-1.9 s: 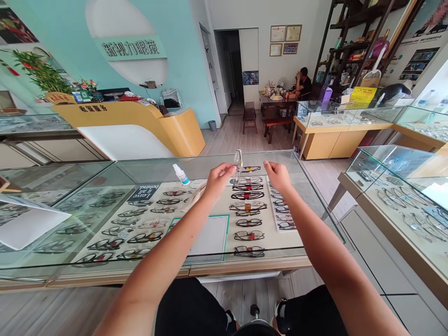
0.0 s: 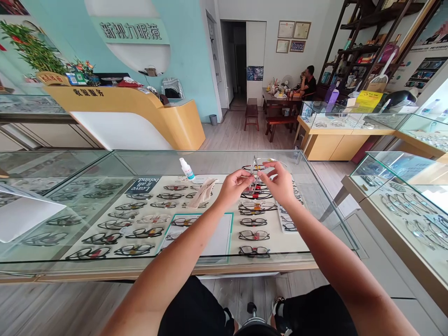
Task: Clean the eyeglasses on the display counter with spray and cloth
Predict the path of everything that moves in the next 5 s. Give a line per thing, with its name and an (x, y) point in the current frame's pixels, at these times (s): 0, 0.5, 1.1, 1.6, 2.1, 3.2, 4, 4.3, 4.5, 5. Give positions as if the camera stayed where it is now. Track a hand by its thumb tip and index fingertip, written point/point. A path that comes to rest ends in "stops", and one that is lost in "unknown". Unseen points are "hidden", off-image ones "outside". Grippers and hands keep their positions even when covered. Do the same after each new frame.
clear-framed eyeglasses with yellow tag: (255, 172) (254, 168) (235, 160) (258, 177) (262, 169) (262, 164) (251, 172) (259, 167) (260, 167) (262, 166)
small white spray bottle with blue label: (187, 169) (187, 169) (187, 169) (187, 169) (187, 169) (221, 172) (234, 177) (238, 179) (228, 174) (208, 162)
left hand: (255, 177)/(251, 179) (254, 176)/(250, 178) (236, 162)/(233, 166) (255, 178)/(251, 180) (223, 160)/(217, 156) (213, 147)/(224, 177) (237, 163)/(240, 181) (242, 167)/(241, 184) (247, 173)/(243, 187) (212, 154)/(213, 163)
right hand: (259, 172)/(265, 169) (267, 174)/(267, 159) (267, 170)/(265, 172) (251, 186)/(247, 180) (256, 180)/(252, 177) (257, 175)/(250, 173) (247, 184)/(240, 187) (257, 173)/(249, 173) (259, 171)/(250, 172) (261, 170)/(254, 171)

